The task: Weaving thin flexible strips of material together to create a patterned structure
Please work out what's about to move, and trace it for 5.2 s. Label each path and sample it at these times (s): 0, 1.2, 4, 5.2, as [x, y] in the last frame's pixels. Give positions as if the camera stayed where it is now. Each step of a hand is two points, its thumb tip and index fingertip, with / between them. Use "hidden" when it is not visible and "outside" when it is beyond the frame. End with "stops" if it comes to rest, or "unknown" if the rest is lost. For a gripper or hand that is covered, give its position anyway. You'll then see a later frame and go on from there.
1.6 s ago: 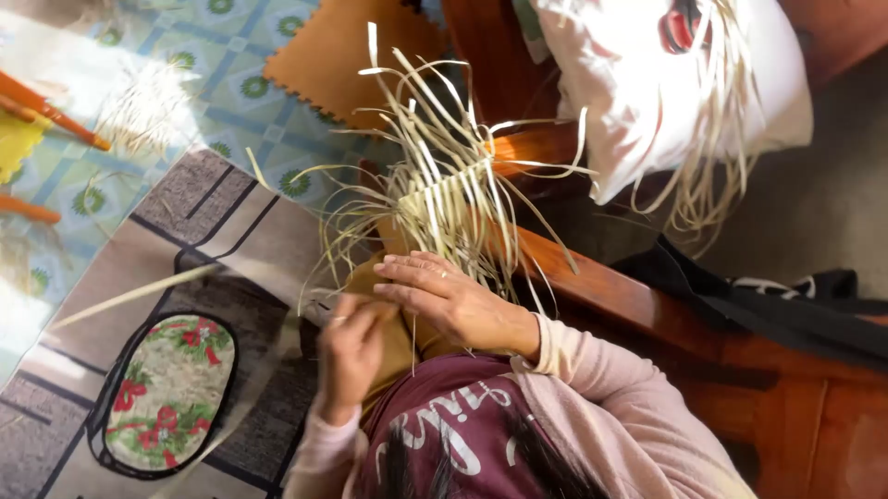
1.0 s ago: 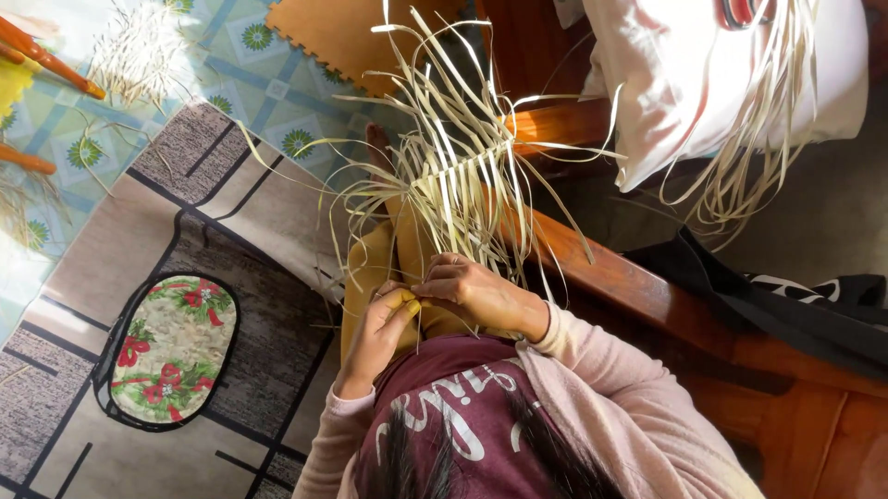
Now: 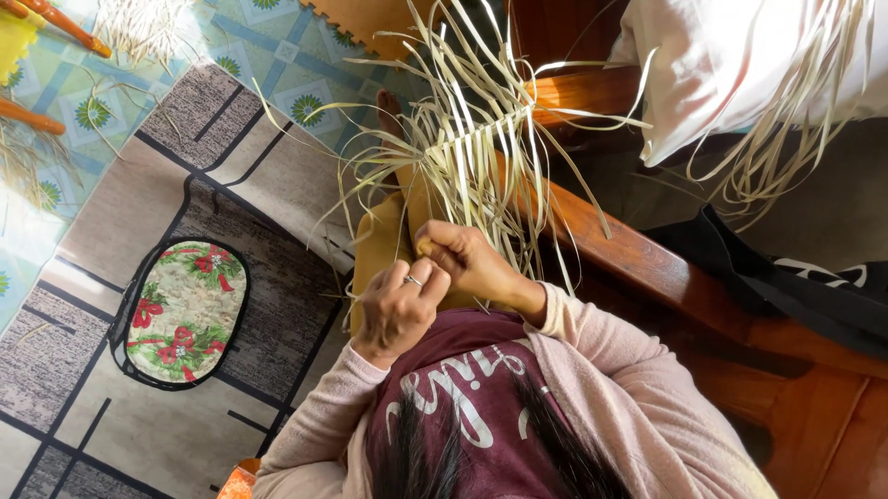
single long pale palm strip: [418, 259] [457, 222] outside [479, 130]
left hand: [428, 270]/[435, 276] [229, 223]/[206, 224] [69, 193]/[29, 177] [445, 161]/[445, 174]
right hand: [423, 246]/[421, 261] [696, 198]/[722, 161] outside [513, 105]/[504, 112]

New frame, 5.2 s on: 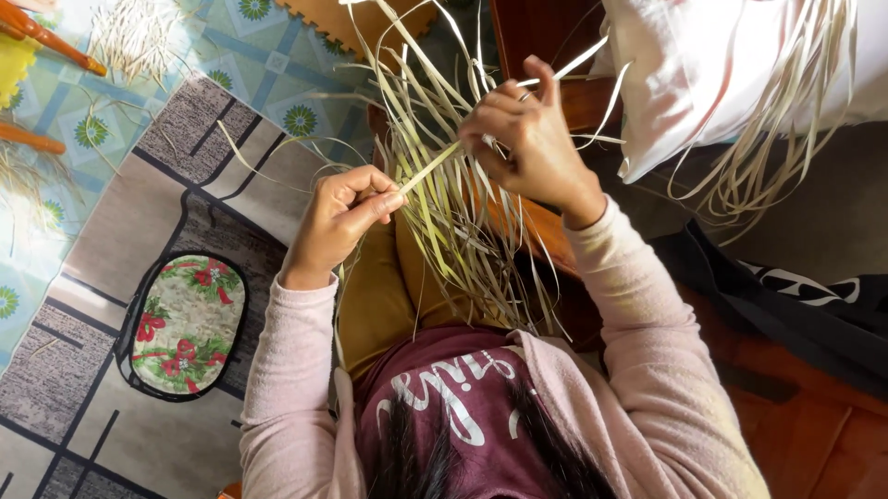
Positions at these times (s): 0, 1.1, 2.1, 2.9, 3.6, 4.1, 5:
single long pale palm strip: [436, 162] [446, 167] [476, 191] [447, 155] [439, 151] [447, 145] [451, 151]
left hand: [401, 196]/[401, 209] [445, 180]/[435, 169] [452, 239]/[455, 236] [450, 156]/[441, 158] [437, 160]/[433, 167] [431, 157]/[436, 157] [439, 159]/[440, 161]
right hand: [472, 134]/[462, 142] [449, 176]/[449, 169] [500, 131]/[486, 149] [443, 139]/[459, 143] [441, 174]/[454, 167] [449, 181]/[456, 192] [455, 176]/[448, 179]

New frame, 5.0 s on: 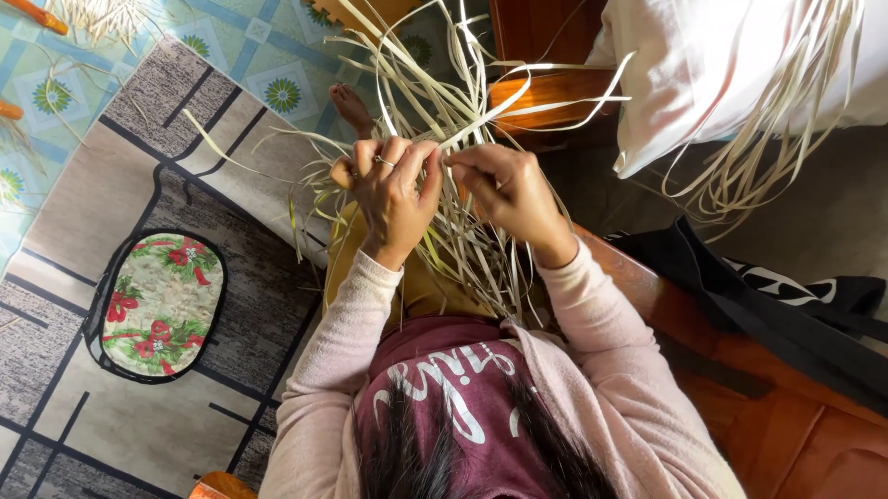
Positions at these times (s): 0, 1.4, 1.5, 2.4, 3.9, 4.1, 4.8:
partly woven palm-strip piece: [441, 155] [444, 171] [448, 173] [446, 157] [446, 151] [448, 153] [440, 152]
left hand: [436, 149]/[437, 152] [446, 168]/[443, 175] [449, 169]/[451, 171] [439, 148]/[440, 147] [445, 149]/[447, 154] [440, 152]/[439, 148] [420, 149]/[434, 141]
right hand: [453, 169]/[446, 172] [465, 161]/[467, 164] [475, 171]/[486, 173] [461, 189]/[463, 191] [428, 124]/[475, 127] [431, 126]/[445, 122] [460, 188]/[454, 183]

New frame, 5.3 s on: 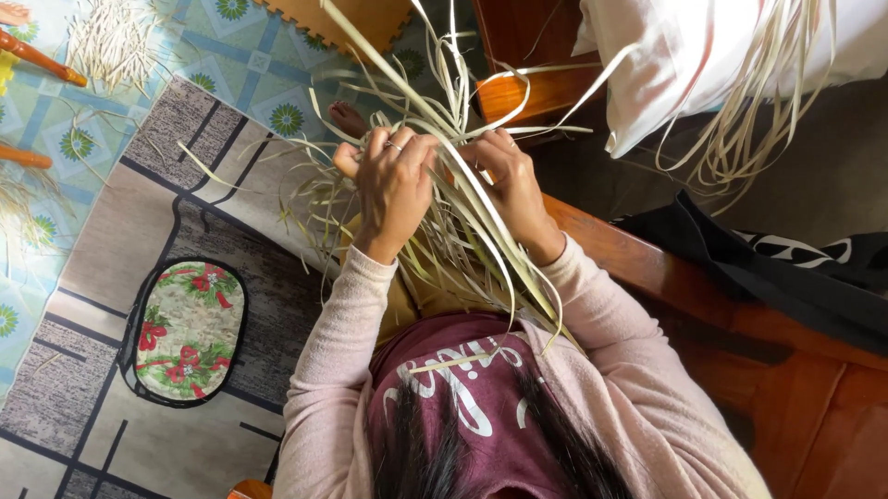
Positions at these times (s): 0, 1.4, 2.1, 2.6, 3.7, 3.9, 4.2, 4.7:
partly woven palm-strip piece: [438, 152] [424, 139] [420, 143] [429, 141] [416, 138] [418, 138] [421, 145] [423, 150]
left hand: [425, 151]/[434, 146] [402, 148]/[416, 138] [414, 138]/[418, 132] [419, 141]/[423, 142] [409, 157]/[411, 155] [410, 167]/[410, 155] [425, 145]/[423, 149] [429, 154]/[427, 145]
right hand: [451, 168]/[453, 166] [427, 113]/[429, 117] [445, 183]/[434, 164] [447, 175]/[452, 150] [437, 133]/[428, 122] [431, 137]/[430, 136] [444, 176]/[442, 173] [436, 176]/[436, 170]

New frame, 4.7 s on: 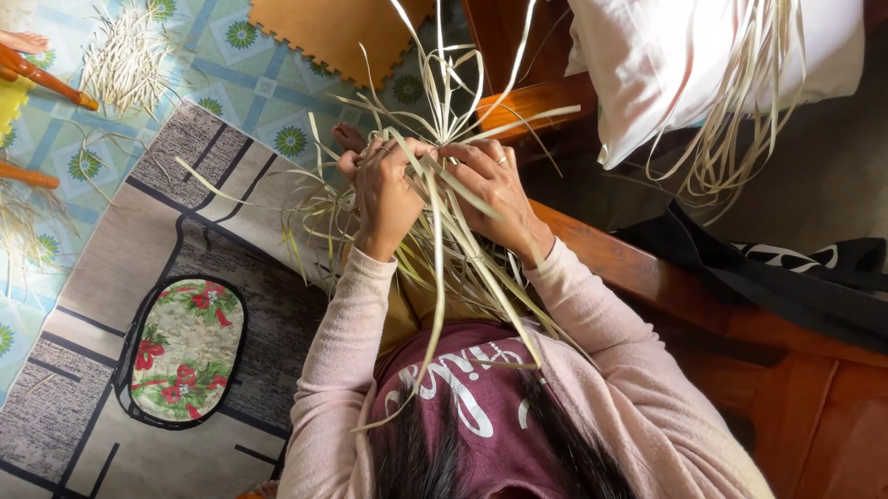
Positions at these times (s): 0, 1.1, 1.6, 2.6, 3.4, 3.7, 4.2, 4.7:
partly woven palm-strip piece: [427, 158] [434, 160] [430, 164] [429, 158] [380, 174] [382, 172] [400, 164] [394, 171]
left hand: [433, 164]/[430, 155] [424, 149]/[416, 154] [442, 162]/[431, 154] [441, 131]/[408, 159] [346, 87]/[348, 93] [294, 140]/[273, 109] [387, 171]/[374, 167] [354, 179]/[366, 179]
right hand: [440, 180]/[440, 176] [454, 172]/[457, 174] [449, 167]/[449, 149] [455, 161]/[452, 156] [399, 171]/[398, 161] [412, 158]/[412, 153] [429, 151]/[434, 150] [424, 156]/[433, 153]

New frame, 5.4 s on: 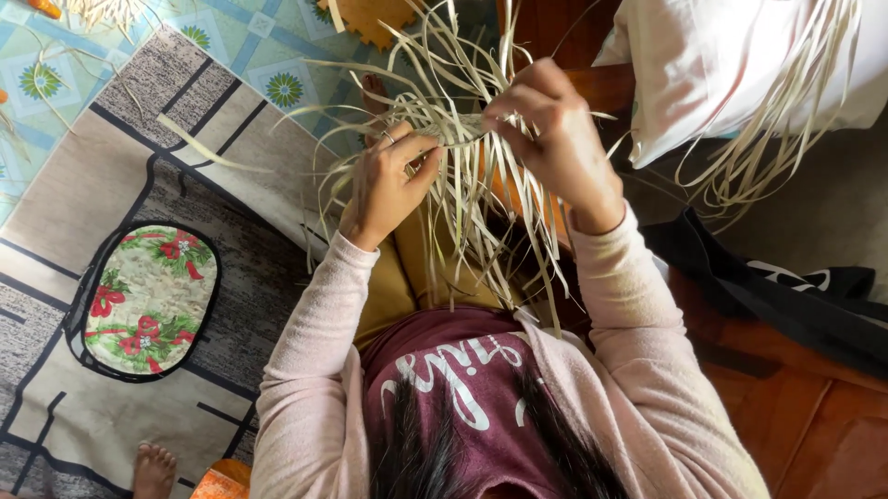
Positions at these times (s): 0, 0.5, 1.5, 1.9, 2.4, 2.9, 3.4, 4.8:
partly woven palm-strip piece: [455, 140] [451, 143] [463, 136] [459, 141] [449, 137] [449, 125] [460, 127] [497, 168]
left hand: [441, 148]/[437, 147] [430, 157]/[436, 155] [434, 151]/[440, 144] [445, 167]/[446, 159] [440, 145]/[436, 148] [421, 134]/[418, 139] [427, 142]/[424, 141] [484, 176]/[473, 176]
right hand: [492, 118]/[489, 112] [430, 131]/[436, 134] [443, 179]/[447, 169] [457, 145]/[456, 159] [432, 114]/[454, 131] [435, 160]/[442, 163] [431, 180]/[441, 140] [550, 122]/[522, 116]

